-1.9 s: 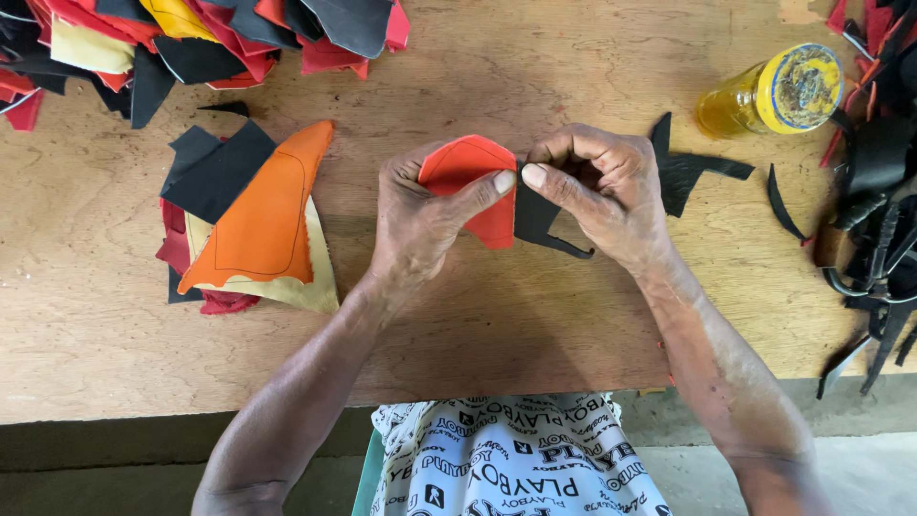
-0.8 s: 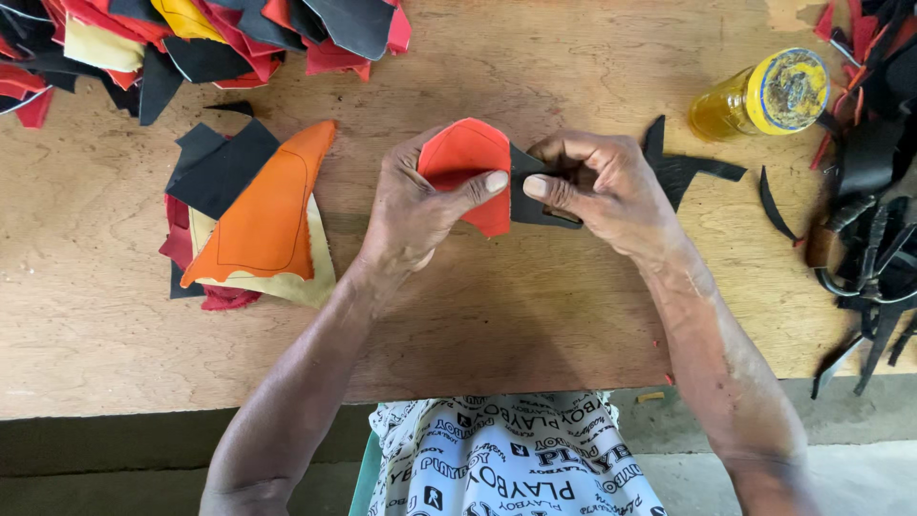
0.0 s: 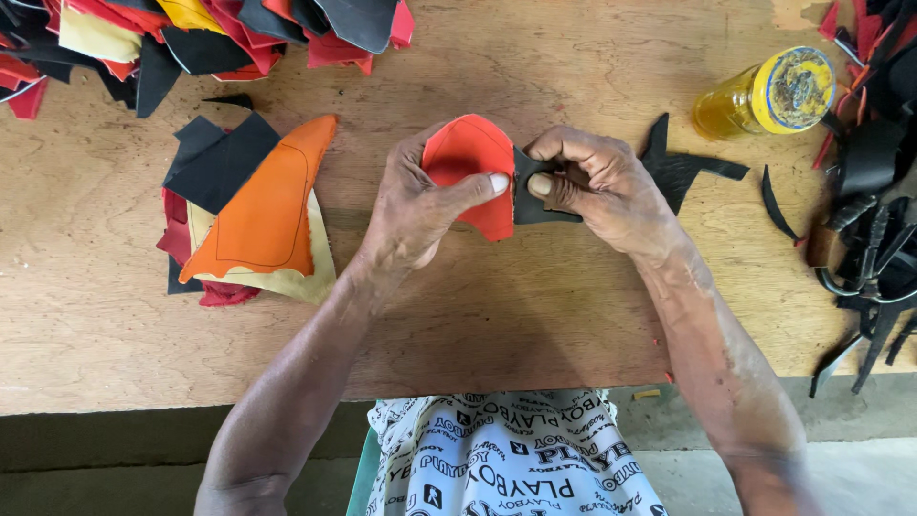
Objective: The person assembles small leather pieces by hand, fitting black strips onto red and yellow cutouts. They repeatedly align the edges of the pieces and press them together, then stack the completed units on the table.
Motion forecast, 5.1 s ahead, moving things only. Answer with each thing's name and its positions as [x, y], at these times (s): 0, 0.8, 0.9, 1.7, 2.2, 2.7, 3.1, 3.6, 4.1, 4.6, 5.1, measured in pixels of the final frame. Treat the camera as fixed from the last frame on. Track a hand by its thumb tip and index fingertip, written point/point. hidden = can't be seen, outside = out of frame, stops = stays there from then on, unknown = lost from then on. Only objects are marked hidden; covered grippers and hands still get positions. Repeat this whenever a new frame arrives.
red leather cutout: [473, 166] [476, 166] [476, 166] [480, 167] [484, 170] [486, 167] [482, 158] [493, 152] [501, 170] [516, 178] [514, 178]
black leather piece with thin tail: [532, 198] [536, 202] [536, 202] [540, 202] [545, 204] [546, 201] [542, 183] [551, 151] [555, 191] [556, 205] [558, 207]
black three-pronged leather scrap: [675, 171] [675, 171] [675, 171] [675, 171] [675, 171] [675, 171] [675, 171] [675, 171] [649, 163] [604, 233] [609, 215]
left hand: [502, 182]/[499, 157] [503, 179]/[503, 151] [503, 180]/[502, 148] [510, 182]/[498, 142] [513, 187]/[512, 149] [506, 172]/[510, 159] [514, 170]/[512, 146] [506, 181]/[505, 158] [503, 194]/[486, 116] [498, 209]/[515, 158] [504, 212]/[514, 160]
right hand: [529, 184]/[525, 175] [528, 175]/[533, 174] [527, 174]/[533, 174] [533, 171]/[550, 181] [537, 169]/[547, 184] [540, 172]/[543, 174] [536, 152]/[546, 156] [537, 174]/[540, 164] [637, 180]/[658, 136] [591, 237]/[633, 142] [591, 237]/[618, 166]

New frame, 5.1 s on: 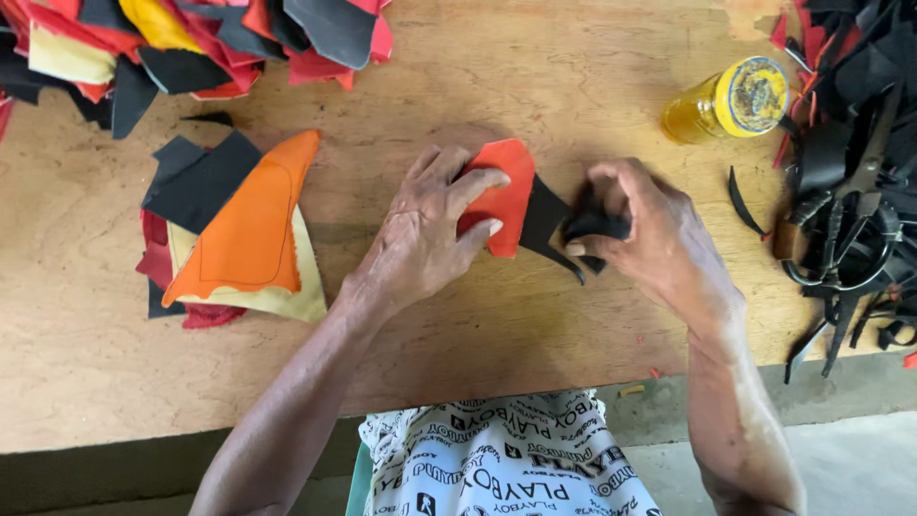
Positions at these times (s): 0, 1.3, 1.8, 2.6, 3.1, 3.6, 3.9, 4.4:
red leather cutout: [500, 195] [500, 198] [497, 200] [487, 182] outside outside outside outside
black leather piece with thin tail: [545, 222] [544, 243] [540, 245] [539, 218] [454, 82] outside outside outside
black three-pronged leather scrap: [593, 229] [539, 226] [548, 215] [599, 109] stops
left hand: [491, 228]/[500, 178] [484, 222]/[500, 180] [483, 227]/[498, 185] [485, 181]/[485, 151] [356, 122]/[349, 81] [390, 111]/[386, 104] [394, 113]/[380, 73] [406, 116]/[401, 91]
right hand: [576, 250]/[600, 181] [525, 224]/[525, 213] [530, 216]/[530, 195] [537, 193]/[537, 161] [464, 47]/outside outside outside outside

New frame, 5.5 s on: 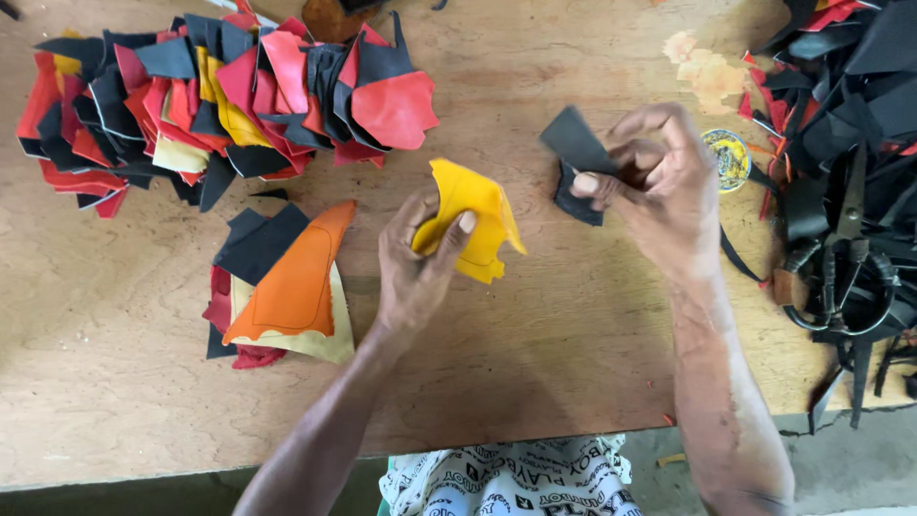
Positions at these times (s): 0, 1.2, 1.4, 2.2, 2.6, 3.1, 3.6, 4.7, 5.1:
yellow leather cutout: [470, 218] [465, 198] [467, 196] [458, 200] [455, 200] [455, 200] [465, 157] [559, 139] [550, 152]
short black leather strip: [579, 145] [543, 217] [541, 216] [536, 203] [530, 201] [531, 185] [557, 134] [641, 141] [646, 138]
left hand: [473, 222]/[468, 201] [448, 219]/[417, 199] [468, 235]/[456, 209] [481, 245]/[450, 220] [477, 243]/[446, 219] [479, 246]/[448, 227] [502, 215]/[471, 195] [577, 172]/[557, 86] [619, 143]/[601, 118]
right hand: [580, 183]/[609, 144] [510, 224]/[541, 223] [509, 222]/[532, 219] [585, 166]/[523, 173] [583, 177]/[519, 168] [544, 210]/[564, 147] [572, 183]/[614, 95] [622, 155]/[657, 99] [680, 132]/[700, 92]

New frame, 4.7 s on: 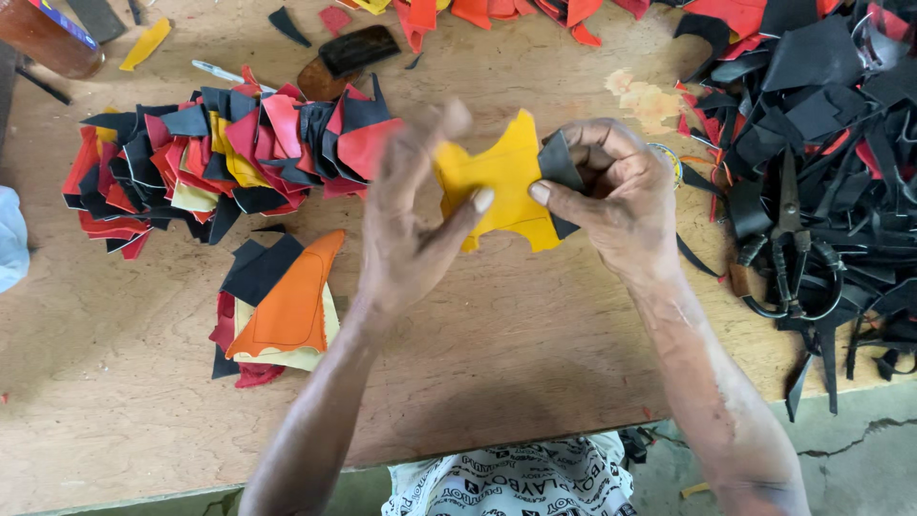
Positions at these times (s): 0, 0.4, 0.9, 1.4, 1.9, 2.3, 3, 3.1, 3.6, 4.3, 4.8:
yellow leather cutout: [497, 183] [492, 196] [502, 200] [495, 205] [489, 212] [489, 212] [484, 211] [483, 213] [486, 227] stops
short black leather strip: [560, 178] [564, 176] [563, 171] [558, 179] [554, 181] [551, 181] [541, 187] [541, 189] [537, 206] stops
left hand: [488, 199]/[462, 138] [519, 175]/[506, 159] [525, 169]/[519, 159] [525, 177]/[509, 167] [517, 184]/[503, 180] [514, 184]/[500, 178] [511, 177]/[493, 179] [514, 179]/[492, 182] [514, 194]/[489, 195] [511, 202]/[499, 198] [511, 197]/[499, 194]
right hand: [535, 187]/[551, 143] [573, 165]/[579, 134] [570, 171]/[582, 139] [563, 176]/[576, 145] [559, 177]/[568, 149] [555, 175]/[563, 147] [541, 181]/[555, 159] [539, 180]/[553, 160] [527, 181]/[540, 174] stops

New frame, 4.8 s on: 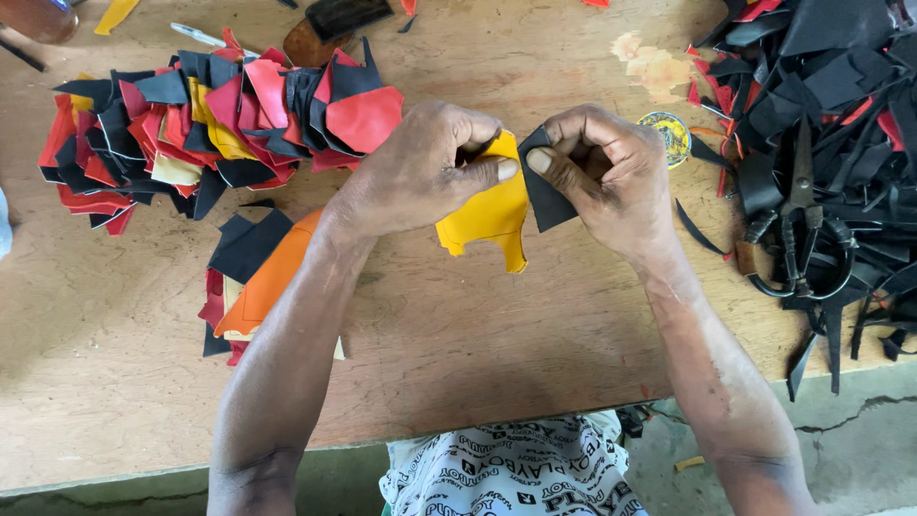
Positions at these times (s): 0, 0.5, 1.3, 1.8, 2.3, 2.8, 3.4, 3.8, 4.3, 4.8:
yellow leather cutout: [487, 206] [490, 206] [493, 227] [506, 225] [543, 149] [535, 183] [535, 183] [537, 183] [551, 181] [574, 164]
short black leather strip: [545, 182] [544, 184] [543, 202] [549, 179] [483, 136] [495, 148] [502, 146] [504, 143] [505, 153] [528, 137]
left hand: [512, 170]/[499, 167] [514, 183]/[501, 173] [512, 194]/[497, 183] [512, 185]/[513, 169] [497, 165]/[493, 124] [498, 180]/[498, 140] [502, 172]/[497, 140] [505, 172]/[495, 133] [510, 179]/[507, 140] [530, 165]/[531, 123]
right hand: [532, 153]/[545, 147] [530, 155]/[543, 148] [528, 172]/[538, 168] [546, 157]/[554, 156] [530, 161]/[563, 102] [525, 157]/[529, 129] [531, 157]/[532, 125] [539, 156]/[529, 113] [544, 148]/[547, 112] [569, 120]/[566, 71]

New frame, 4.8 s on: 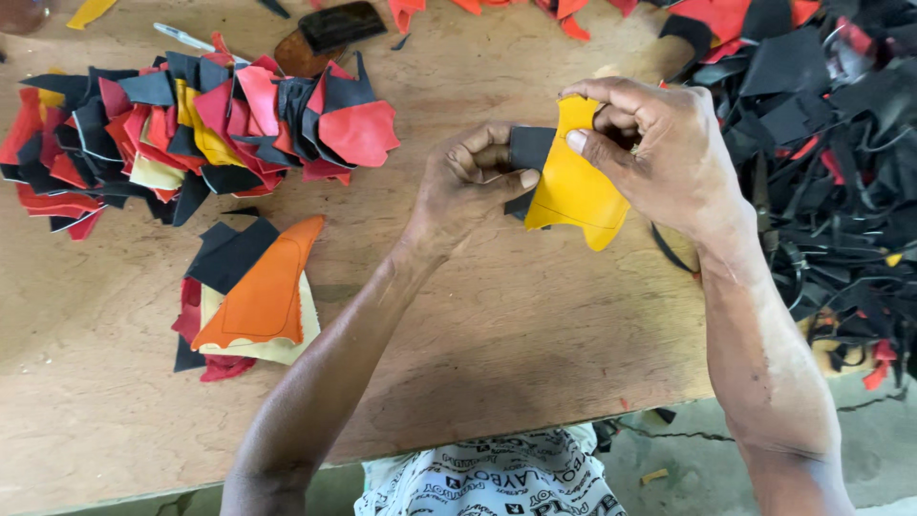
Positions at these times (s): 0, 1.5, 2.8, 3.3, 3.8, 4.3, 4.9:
yellow leather cutout: [577, 179] [598, 175] [589, 194] [578, 195] [572, 201] [577, 203] [561, 227]
short black leather strip: [530, 152] [548, 159] [541, 192] [525, 187] [530, 176] [522, 186] [512, 213]
left hand: [532, 179]/[533, 140] [558, 147]/[571, 143] [556, 146]/[560, 141] [546, 148]/[554, 138] [536, 168]/[547, 146] [530, 184]/[538, 150] [517, 197]/[532, 172]
right hand: [574, 138]/[574, 93] [596, 126]/[598, 78] [580, 143]/[597, 121] [567, 180]/[576, 164] [562, 170]/[583, 166] [564, 177]/[586, 175] [547, 195]/[562, 190]

